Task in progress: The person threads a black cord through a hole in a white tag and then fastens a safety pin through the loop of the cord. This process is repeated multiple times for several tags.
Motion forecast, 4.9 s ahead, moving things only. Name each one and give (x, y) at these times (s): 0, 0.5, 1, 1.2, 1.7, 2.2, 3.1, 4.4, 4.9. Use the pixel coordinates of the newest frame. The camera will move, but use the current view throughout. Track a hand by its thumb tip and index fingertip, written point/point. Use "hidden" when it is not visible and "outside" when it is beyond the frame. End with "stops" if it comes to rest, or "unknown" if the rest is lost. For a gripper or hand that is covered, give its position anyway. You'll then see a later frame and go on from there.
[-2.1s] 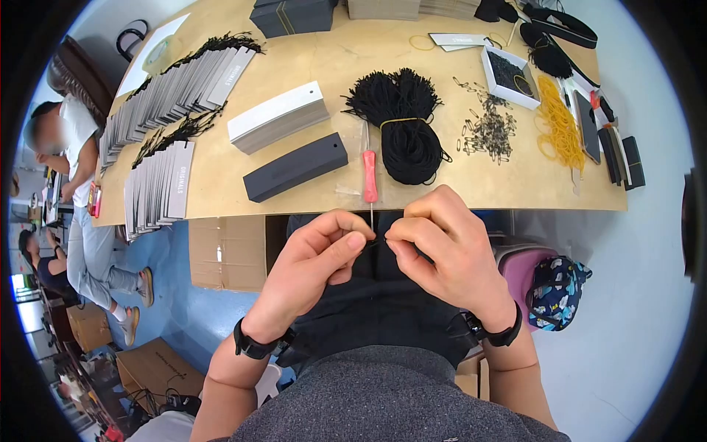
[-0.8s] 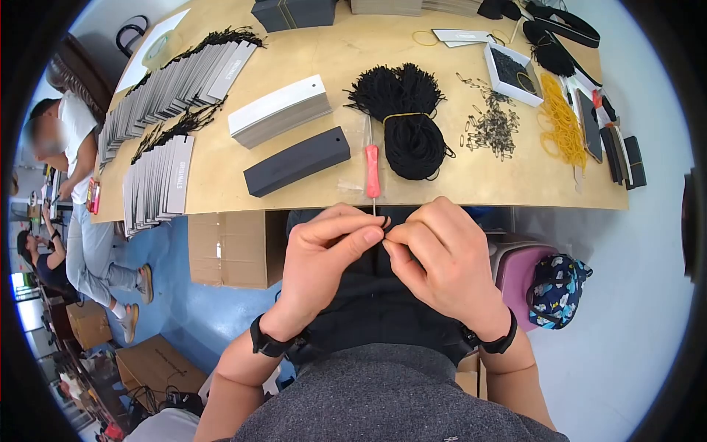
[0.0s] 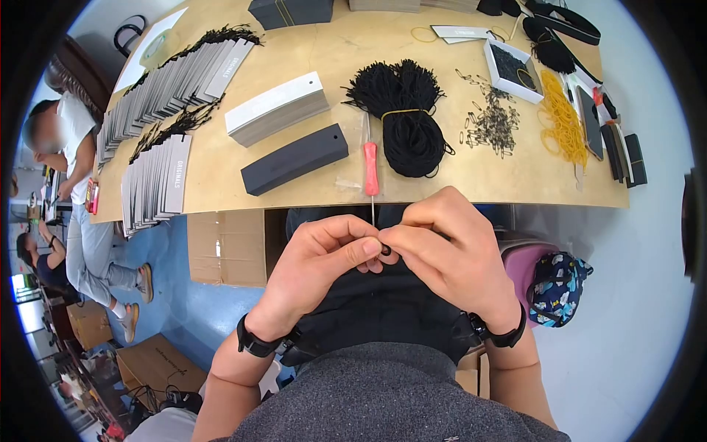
white paper tag: (273, 102) (273, 102) (273, 102) (273, 102) (273, 102) (273, 102) (276, 95) (349, 240) (352, 238)
black cord loop: (386, 249) (380, 256) (377, 256) (376, 241) (377, 243) (387, 264) (407, 260) (409, 271) (393, 266)
small black safety pin: hidden hidden hidden (376, 237) (376, 244) (402, 270) hidden hidden hidden
left hand: (372, 239)/(385, 241) (373, 248)/(380, 255) (373, 257)/(375, 255) (369, 247)/(370, 239) (368, 253)/(373, 246) (356, 271)/(363, 264) (281, 103)/(275, 69) (348, 256)/(352, 222) (356, 252)/(356, 219)
right hand: (400, 252)/(396, 235) (397, 259)/(393, 244) (392, 263)/(390, 251) (392, 242)/(391, 230) (387, 255)/(391, 249) (418, 277)/(425, 274) (410, 263)/(415, 262) (413, 274)/(417, 272) (393, 267)/(399, 261)

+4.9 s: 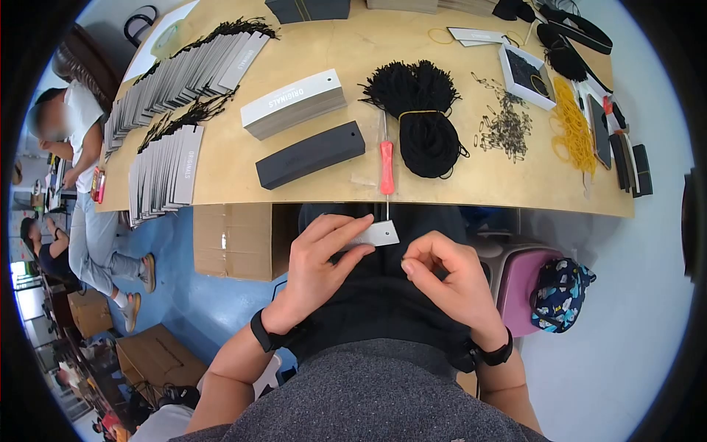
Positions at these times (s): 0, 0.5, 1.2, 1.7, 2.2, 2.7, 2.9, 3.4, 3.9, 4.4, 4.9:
white paper tag: (366, 235) (368, 253) (354, 270) (357, 270) (343, 282) (191, 154) (194, 162) stops
black cord loop: (404, 265) (390, 251) (381, 269) (375, 280) (413, 255) (213, 103) (212, 113) hidden hidden hidden hidden
black cord loop: hidden hidden hidden hidden hidden hidden hidden (424, 178) (406, 205) (405, 229) (409, 246)
left hand: (368, 250)/(370, 217) (369, 254)/(383, 239) (351, 282)/(374, 264) (358, 287)/(376, 266) (338, 301)/(363, 257) (182, 148)/(182, 116) (177, 159)/(175, 127) (371, 212)/(393, 200) (395, 194)/(415, 199) (394, 220)/(408, 226) (399, 250)/(403, 246)
right hand: (405, 266)/(411, 261) (399, 257)/(399, 258) (400, 247)/(391, 262) (381, 290)/(381, 270) (469, 232)/(446, 231) (416, 279)/(398, 262) (429, 221)/(428, 211) (424, 193)/(434, 184) (378, 308)/(383, 304) (416, 239)/(414, 217) (412, 255)/(419, 244)

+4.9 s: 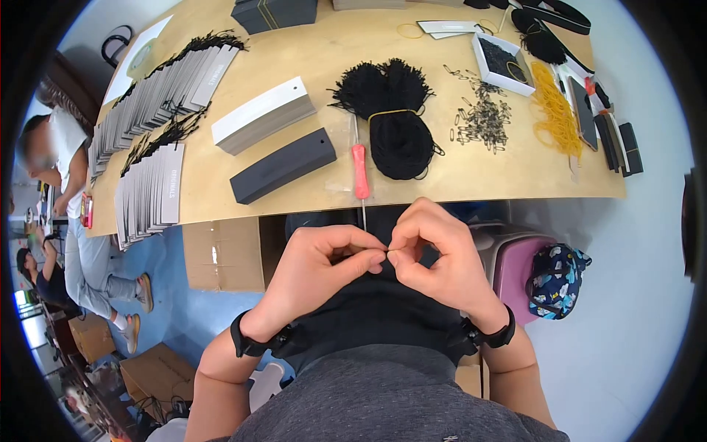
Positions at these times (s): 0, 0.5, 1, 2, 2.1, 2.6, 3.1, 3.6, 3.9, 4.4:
black cord loop: (388, 251) (377, 234) (376, 228) (379, 226) (379, 229) (380, 236) (372, 235) (376, 243) (375, 252) (370, 246)
small black safety pin: hidden (459, 140) (459, 147) (387, 223) (385, 225) (382, 232) (373, 241) (380, 240) (377, 241) (373, 242)
left hand: (377, 255)/(382, 250) (370, 240)/(374, 233) (366, 232)/(369, 227) (369, 229)/(375, 223) (369, 232)/(373, 225) (368, 239)/(374, 235) (361, 248)/(369, 237) (366, 249)/(369, 237) (362, 247)/(373, 244) (360, 241)/(373, 237)
right hand: (392, 259)/(397, 248) (471, 146)/(474, 143) (468, 155)/(474, 154) (396, 220)/(391, 241) (393, 218)/(388, 242) (394, 240)/(394, 225) (381, 245)/(388, 240) (385, 242)/(388, 231) (391, 251)/(381, 235) (385, 256)/(384, 239)

